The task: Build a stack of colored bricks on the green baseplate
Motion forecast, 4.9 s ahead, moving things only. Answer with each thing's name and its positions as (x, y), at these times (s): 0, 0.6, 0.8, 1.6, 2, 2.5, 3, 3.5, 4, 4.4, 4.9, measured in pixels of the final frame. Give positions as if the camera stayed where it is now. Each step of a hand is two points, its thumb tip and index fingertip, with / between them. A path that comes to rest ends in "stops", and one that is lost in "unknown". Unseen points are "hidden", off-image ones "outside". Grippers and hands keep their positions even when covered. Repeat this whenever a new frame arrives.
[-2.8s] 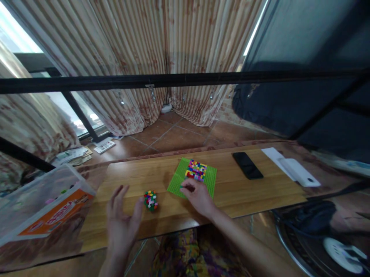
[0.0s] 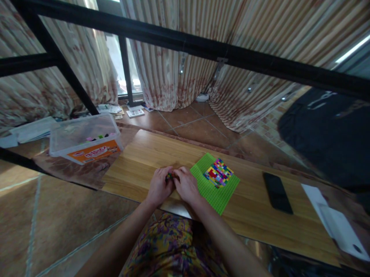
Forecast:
small white brick: hidden (183, 178) (195, 178) (220, 162) (220, 161) (220, 162) (218, 163) (219, 162) (220, 162) (219, 160) hidden
right hand: (175, 178)/(171, 174) (182, 178)/(182, 178) (195, 179)/(196, 176) (220, 162)/(218, 162) (221, 161)/(217, 162) (220, 162)/(218, 161) (220, 162)/(216, 164) (221, 161)/(218, 162) (219, 160)/(220, 159) (218, 160)/(217, 160) (210, 171)/(207, 169)

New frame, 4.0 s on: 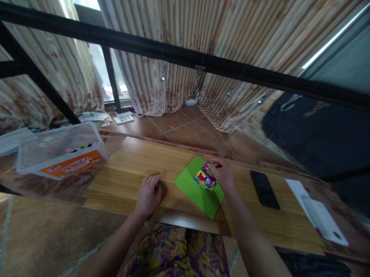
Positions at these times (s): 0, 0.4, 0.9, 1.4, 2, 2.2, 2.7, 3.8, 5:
small green brick: hidden hidden hidden (160, 185) (195, 178) (216, 172) (210, 165) (211, 164) hidden
right hand: (208, 163)/(209, 162) (207, 163)/(206, 163) (199, 176)/(195, 173) (165, 187)/(160, 185) (196, 178)/(195, 176) (216, 172)/(215, 171) (211, 166)/(209, 165) (211, 163)/(209, 164) (163, 186)/(160, 184)

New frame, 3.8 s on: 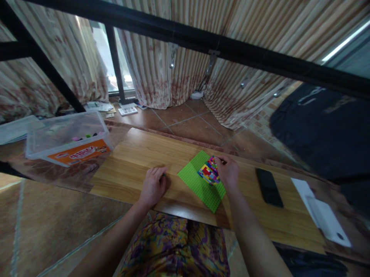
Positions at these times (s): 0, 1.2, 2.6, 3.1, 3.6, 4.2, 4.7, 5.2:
small toy brick: hidden (166, 178) (210, 160) (210, 159) hidden hidden hidden hidden
small lime-yellow brick: hidden hidden hidden hidden hidden hidden (162, 173) (179, 174)
left hand: (163, 177)/(168, 170) (167, 180)/(170, 176) (168, 179)/(170, 176) (168, 179)/(170, 176) (164, 179)/(168, 175) (157, 175)/(158, 168) (152, 173)/(153, 166) (153, 172)/(155, 166)
right hand: (216, 158)/(214, 159) (167, 178)/(165, 176) (212, 157)/(211, 158) (211, 158)/(210, 159) (220, 160)/(218, 158) (171, 183)/(166, 179) (164, 176)/(159, 175) (181, 176)/(179, 176)

